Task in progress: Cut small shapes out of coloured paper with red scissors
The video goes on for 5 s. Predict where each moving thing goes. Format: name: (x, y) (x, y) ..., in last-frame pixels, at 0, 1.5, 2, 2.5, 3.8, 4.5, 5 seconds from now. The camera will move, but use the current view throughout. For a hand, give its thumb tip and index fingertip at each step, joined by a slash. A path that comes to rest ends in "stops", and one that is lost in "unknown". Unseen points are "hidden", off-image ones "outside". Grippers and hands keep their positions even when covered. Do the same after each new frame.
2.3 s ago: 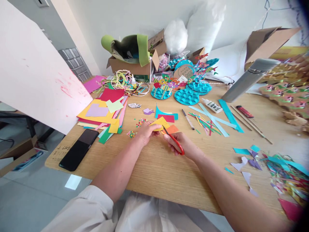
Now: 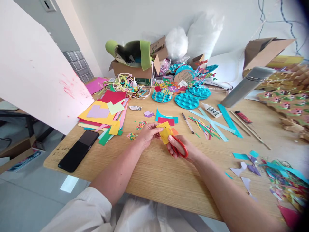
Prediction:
right hand: (167, 136)/(169, 149) (163, 144)/(170, 150) (163, 143)/(170, 150) (164, 142)/(169, 150) (162, 144)/(171, 151) (163, 148)/(169, 150) (160, 152)/(169, 149)

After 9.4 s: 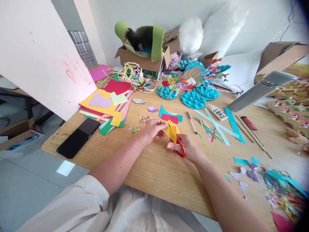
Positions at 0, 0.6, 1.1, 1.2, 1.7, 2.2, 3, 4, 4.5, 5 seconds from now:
right hand: (164, 146)/(173, 147) (162, 148)/(172, 147) (162, 148)/(172, 147) (162, 148)/(172, 148) (161, 148)/(172, 147) (162, 147)/(173, 147) (162, 148)/(174, 147) (162, 147)/(174, 147) (162, 147)/(175, 147) (168, 151)/(178, 149)

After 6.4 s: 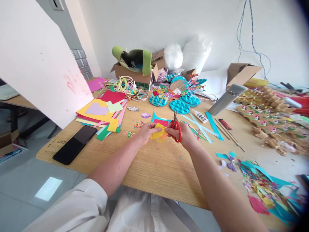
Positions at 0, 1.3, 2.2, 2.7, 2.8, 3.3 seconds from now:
red scissors: (176, 127) (172, 138) stops
right hand: (162, 128)/(168, 131) (161, 138)/(170, 147) stops

